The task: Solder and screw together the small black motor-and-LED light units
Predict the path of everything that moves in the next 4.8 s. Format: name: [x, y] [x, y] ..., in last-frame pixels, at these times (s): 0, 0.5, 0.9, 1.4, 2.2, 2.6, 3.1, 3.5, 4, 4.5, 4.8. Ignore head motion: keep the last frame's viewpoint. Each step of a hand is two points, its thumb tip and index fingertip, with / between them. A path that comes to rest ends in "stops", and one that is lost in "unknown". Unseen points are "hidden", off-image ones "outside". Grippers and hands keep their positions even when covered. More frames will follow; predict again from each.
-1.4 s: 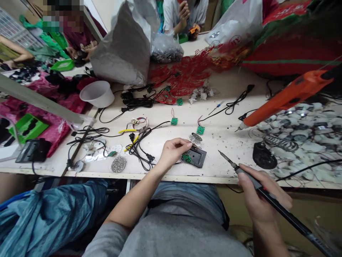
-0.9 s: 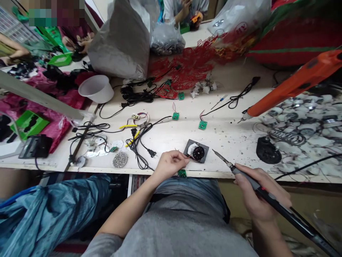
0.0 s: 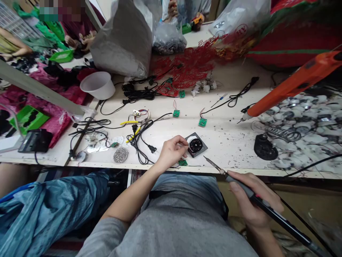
soldering iron: [255, 199] [239, 197] [214, 187] [208, 187] [216, 194] [214, 189] [212, 186] [208, 186] [210, 191] [236, 189] [216, 165]
left hand: [188, 147]/[186, 145] [190, 148]/[188, 144] [189, 150]/[188, 144] [189, 152]/[188, 145] [182, 151]/[184, 143] [182, 148]/[184, 147] [187, 152]/[189, 153] [187, 152]/[190, 154] [185, 154]/[188, 155] [192, 162]/[192, 165] [193, 163]/[194, 164]
right hand: [231, 179]/[228, 173] [216, 175]/[213, 168] [200, 168]/[198, 161] [198, 168]/[197, 161] [207, 176]/[204, 167] [202, 173]/[200, 165] [200, 171]/[199, 163] [199, 169]/[197, 163] [201, 174]/[199, 168] [220, 171]/[225, 161] [201, 155]/[206, 144]

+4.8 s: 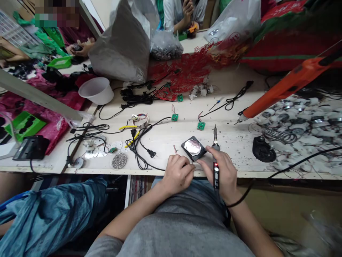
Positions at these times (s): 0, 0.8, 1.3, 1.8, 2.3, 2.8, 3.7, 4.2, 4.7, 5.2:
soldering iron: [216, 170] [212, 157] [218, 160] outside [323, 154] [327, 167] stops
orange electric screwdriver: [283, 89] [283, 89] [283, 89] [283, 89] [283, 89] [283, 89] [278, 106] [268, 149] [258, 146] [249, 144]
black rectangular housing: [194, 148] [193, 148] [192, 147] [194, 149] [197, 153] [197, 153] stops
black perforated disc: [193, 146] [197, 146] [195, 147] [194, 146] [196, 151] stops
left hand: [193, 167]/[194, 168] [188, 167]/[188, 169] [187, 156]/[185, 151] [190, 156]/[196, 136] [196, 163]/[197, 141] [199, 163]/[198, 146] [200, 164]/[200, 145] [202, 163]/[203, 147] stops
right hand: [201, 159]/[205, 148] [198, 153]/[198, 140] [204, 154]/[204, 142] [314, 171]/[313, 160] [308, 138]/[298, 138] [249, 148]/[256, 146] [249, 116]/[256, 100] [314, 150]/[256, 119] unknown

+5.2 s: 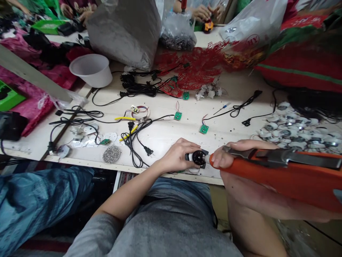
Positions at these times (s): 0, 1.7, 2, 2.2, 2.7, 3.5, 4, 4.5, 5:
orange electric screwdriver: [283, 171] hidden [304, 163] [296, 156] [311, 152] [331, 169] [334, 173] [313, 173] [296, 165]
black perforated disc: [199, 157] [199, 158] [168, 134] [166, 136] stops
left hand: [200, 168]/[204, 155] [204, 168]/[202, 151] [172, 140]/[170, 130] [166, 141]/[165, 130] [216, 151]/[215, 149] [203, 163]/[199, 151] [196, 164]/[193, 154] [195, 163]/[195, 154] [202, 164]/[200, 151]

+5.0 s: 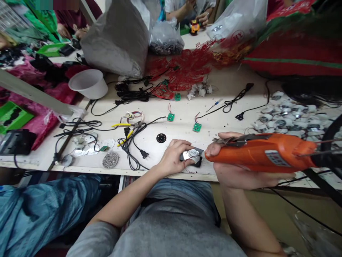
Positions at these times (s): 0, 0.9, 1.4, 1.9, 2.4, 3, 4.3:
orange electric screwdriver: [262, 153] [239, 148] [231, 147] [221, 157] [209, 140] [212, 146] [219, 153]
left hand: [196, 161]/[194, 149] [197, 162]/[193, 150] [197, 162]/[194, 150] [190, 157]/[189, 155] [189, 156]/[182, 156] [187, 154]/[183, 158] [185, 155]/[182, 161]
right hand: [301, 182]/[232, 137] [273, 177]/[222, 141] [281, 168]/[214, 139] [273, 171]/[218, 140] [249, 158]/[200, 133] [287, 173]/[206, 134] [306, 177]/[217, 139]

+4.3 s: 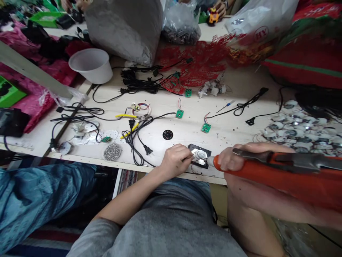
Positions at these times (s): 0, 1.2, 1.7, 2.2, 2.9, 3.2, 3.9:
orange electric screwdriver: [286, 173] [283, 155] [295, 149] [304, 144] outside stops
small silver motor: [201, 154] [202, 153] [202, 154] [200, 156] [200, 153] [202, 153] [198, 132]
left hand: [193, 155]/[189, 161] [196, 156]/[191, 162] [193, 154]/[194, 148] [188, 150]/[186, 149] [193, 159]/[197, 149] [193, 159]/[198, 149] [188, 155]/[190, 148]
right hand: outside/[250, 148] [290, 174]/[245, 144] unknown

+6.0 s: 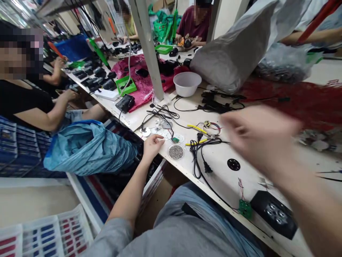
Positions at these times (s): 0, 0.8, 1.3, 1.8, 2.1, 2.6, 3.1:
black rectangular housing: [274, 213] [274, 213] [274, 213] [274, 213] [274, 213] [274, 213] [270, 204]
white LED plate: hidden hidden hidden hidden [206, 146] [277, 210] [274, 204]
left hand: [164, 140]/[163, 139] [165, 140]/[169, 137] [166, 140]/[169, 138] [166, 141]/[168, 141] [169, 138]/[170, 134] [171, 133]/[166, 131] [239, 171]/[229, 166]
right hand: [198, 132]/[198, 128] [174, 138]/[178, 134] [171, 136]/[175, 132] unknown

